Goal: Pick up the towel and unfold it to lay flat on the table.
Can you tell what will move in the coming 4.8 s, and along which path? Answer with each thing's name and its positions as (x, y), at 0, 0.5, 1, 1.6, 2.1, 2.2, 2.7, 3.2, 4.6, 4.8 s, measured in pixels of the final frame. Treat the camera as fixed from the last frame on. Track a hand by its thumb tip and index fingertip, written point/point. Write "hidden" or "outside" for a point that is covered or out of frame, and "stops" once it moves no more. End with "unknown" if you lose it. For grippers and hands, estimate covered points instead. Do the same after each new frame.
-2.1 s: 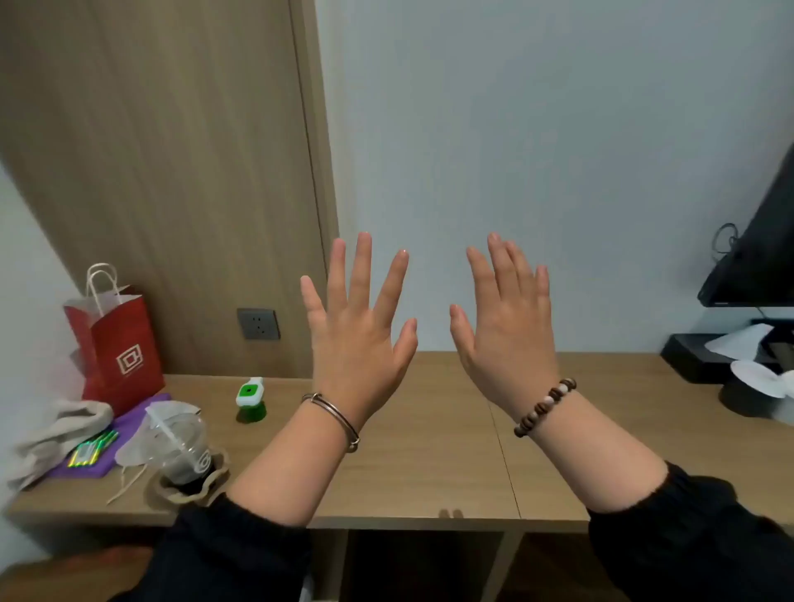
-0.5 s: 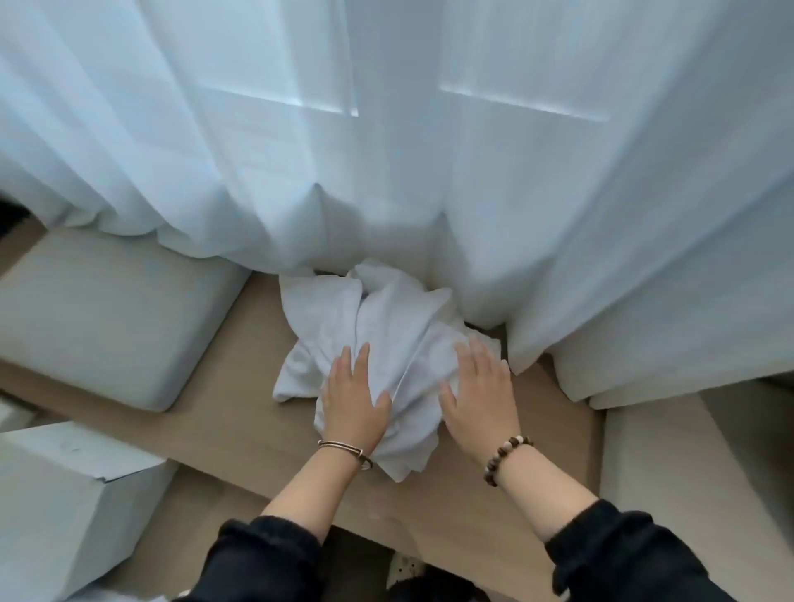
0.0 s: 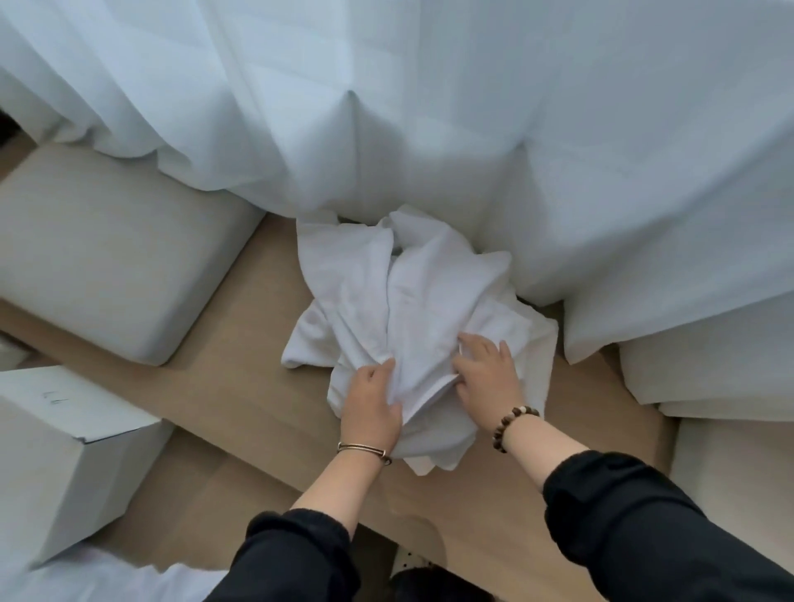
white towel: (428, 317) (490, 298) outside hidden hidden hidden hidden hidden hidden hidden
left hand: (391, 400)/(386, 356) (487, 364)/(452, 257) outside unknown
right hand: (463, 375)/(454, 367) (584, 271)/(579, 271) unknown

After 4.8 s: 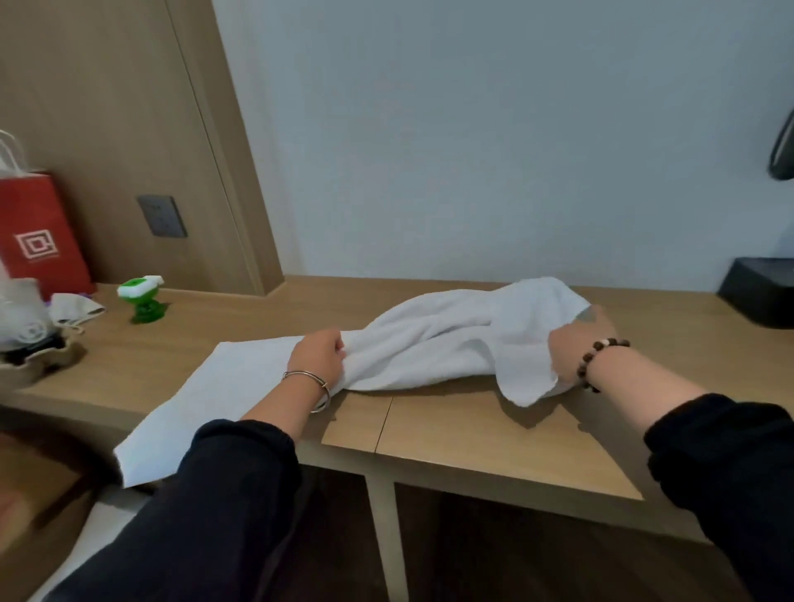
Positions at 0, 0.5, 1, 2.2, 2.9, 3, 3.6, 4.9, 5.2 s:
white towel: (385, 354) (398, 375) (464, 370) (454, 352) (465, 384) (470, 385) (457, 388) (438, 376) (432, 377)
left hand: (334, 347)/(336, 351) (372, 385)/(371, 355) (436, 390)/(435, 374) (393, 360)/(389, 330) (439, 365)/(425, 337) (447, 368)/(428, 341) (441, 368)/(426, 343) (486, 374)/(485, 359) (503, 377)/(488, 367)
right hand: (560, 344)/(565, 365) (468, 403)/(462, 380) (531, 355)/(522, 342) (461, 377)/(469, 351) (493, 367)/(510, 386) (506, 348)/(523, 369) (511, 304)/(508, 313) (589, 333)/(589, 315) (579, 333)/(577, 323)

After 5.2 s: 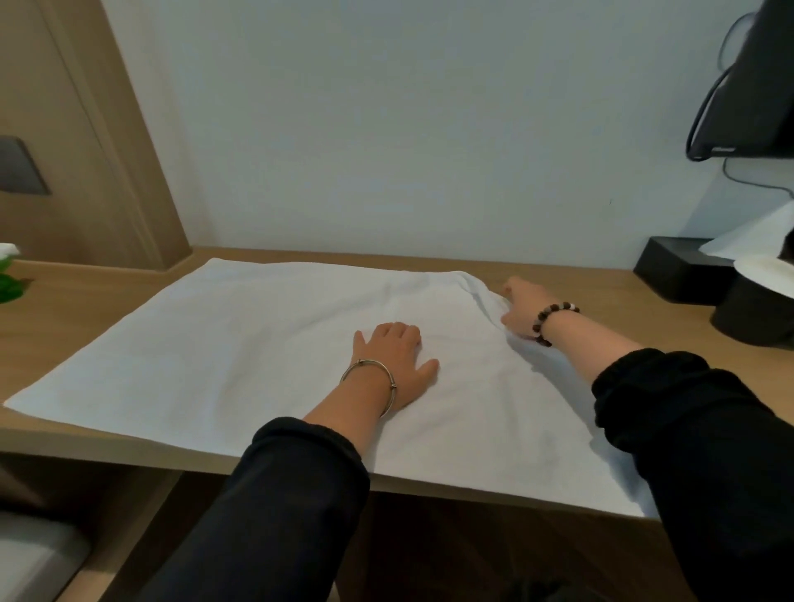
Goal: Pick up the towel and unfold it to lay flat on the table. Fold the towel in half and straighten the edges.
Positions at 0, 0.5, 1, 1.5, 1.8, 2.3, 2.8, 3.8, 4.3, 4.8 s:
white towel: (360, 360) (378, 355) (378, 356) (374, 349) (377, 348) (393, 357) (384, 357) (476, 363) (461, 420) (416, 402)
left hand: (433, 358)/(418, 348) (431, 359)/(427, 337) (434, 361)/(432, 327) (446, 354)/(436, 320) (431, 355)/(429, 326) (217, 379)/(219, 352) (25, 410)/outside (393, 419)/(394, 381) (325, 348)/(316, 370) (355, 340)/(338, 315)
right hand: (510, 310)/(509, 300) (551, 270)/(548, 279) (511, 315)/(519, 299) (528, 308)/(545, 292) (463, 342)/(473, 320) (284, 374)/(295, 342) (284, 377)/(295, 344) (431, 334)/(410, 340) (409, 337)/(419, 355) (404, 335)/(412, 312)

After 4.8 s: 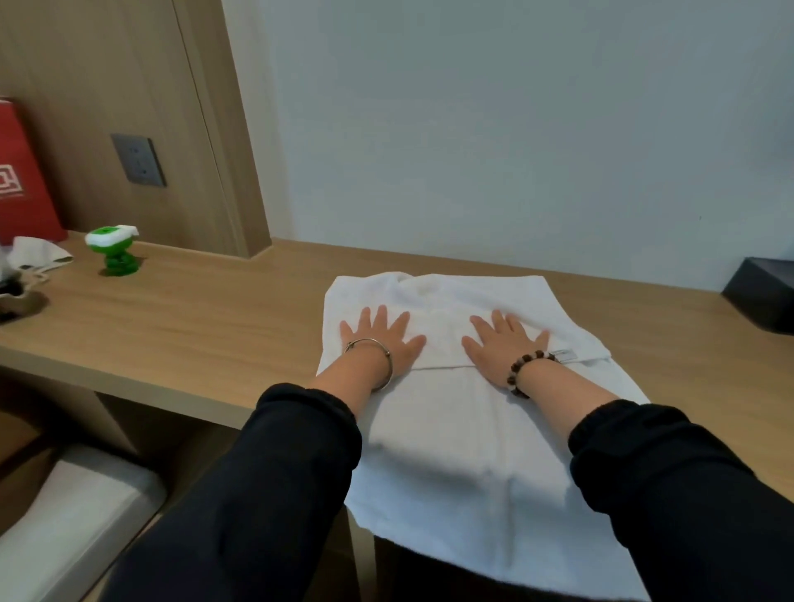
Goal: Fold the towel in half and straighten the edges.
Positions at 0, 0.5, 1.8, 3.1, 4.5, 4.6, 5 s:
white towel: (471, 403) (467, 382) (483, 411) (466, 342) (443, 356) (443, 354) (454, 353)
left hand: (418, 336)/(402, 311) (421, 341)/(421, 332) (403, 419)/(415, 394) (364, 298)/(409, 273) (470, 389)/(461, 353) (472, 391)/(462, 351) (471, 386)/(462, 346)
right hand: (465, 337)/(473, 315) (482, 339)/(485, 301) (556, 416)/(530, 380) (582, 314)/(552, 289) (571, 307)/(568, 328) (559, 298)/(568, 314) (606, 301)/(602, 322)

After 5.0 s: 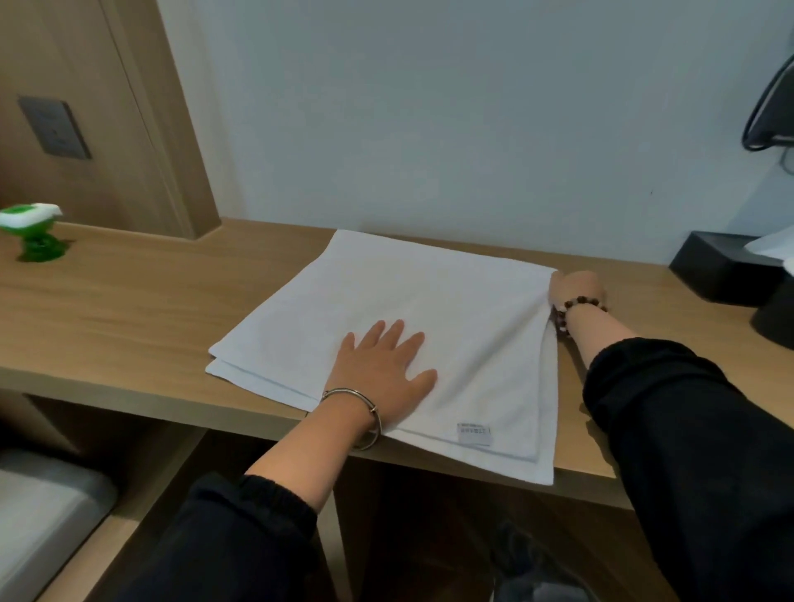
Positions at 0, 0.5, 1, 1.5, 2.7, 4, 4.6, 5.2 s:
white towel: (416, 333) (414, 328) (415, 328) (388, 314) (376, 313) (379, 316) (380, 322) (380, 324)
left hand: (430, 366)/(422, 325) (431, 361)/(423, 322) (430, 358)/(423, 320) (420, 338)/(402, 308) (416, 375)/(398, 335) (408, 373)/(405, 355) (400, 399)/(387, 408) (409, 393)/(410, 387)
right hand: (563, 276)/(559, 297) (547, 259)/(547, 266) (550, 264)/(552, 252) (506, 289)/(511, 264) (547, 329)/(504, 315) (546, 372)/(536, 368) (551, 371)/(537, 368) (447, 325)/(439, 302)

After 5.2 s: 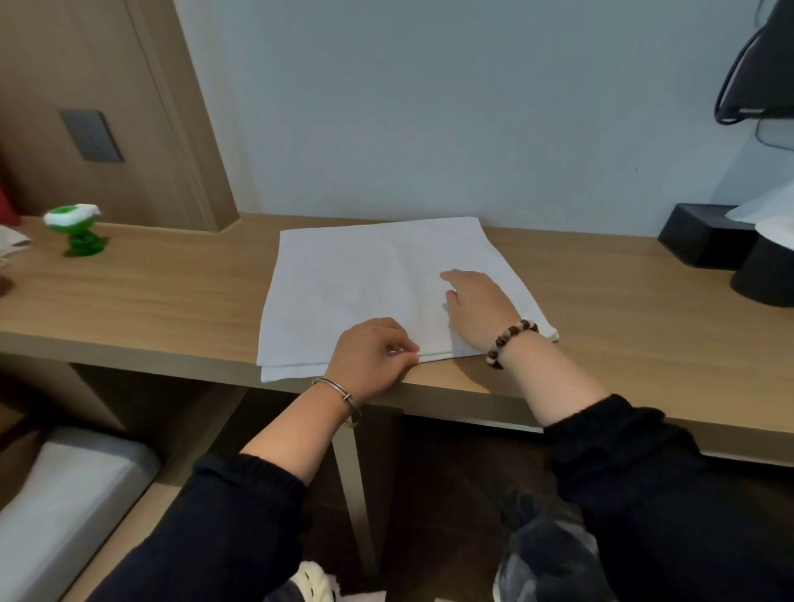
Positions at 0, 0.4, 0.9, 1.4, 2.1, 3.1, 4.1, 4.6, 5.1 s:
white towel: (391, 292) (394, 288) (391, 292) (390, 293) (394, 293) (427, 282) (418, 284) stops
left hand: (419, 348)/(419, 345) (383, 334)/(383, 339) (386, 350)/(384, 357) (393, 361)/(388, 363) (384, 360)/(384, 357) (286, 328)/(284, 313) (286, 334)/(294, 319) (289, 329)/(296, 319) (273, 318)/(279, 333)
right hand: (449, 291)/(442, 273) (423, 313)/(422, 291) (425, 312)/(423, 290) (422, 346)/(423, 351) (436, 346)/(436, 359) (325, 321)/(328, 301) (317, 330)/(301, 328) (343, 318)/(334, 312) (413, 299)/(411, 295)

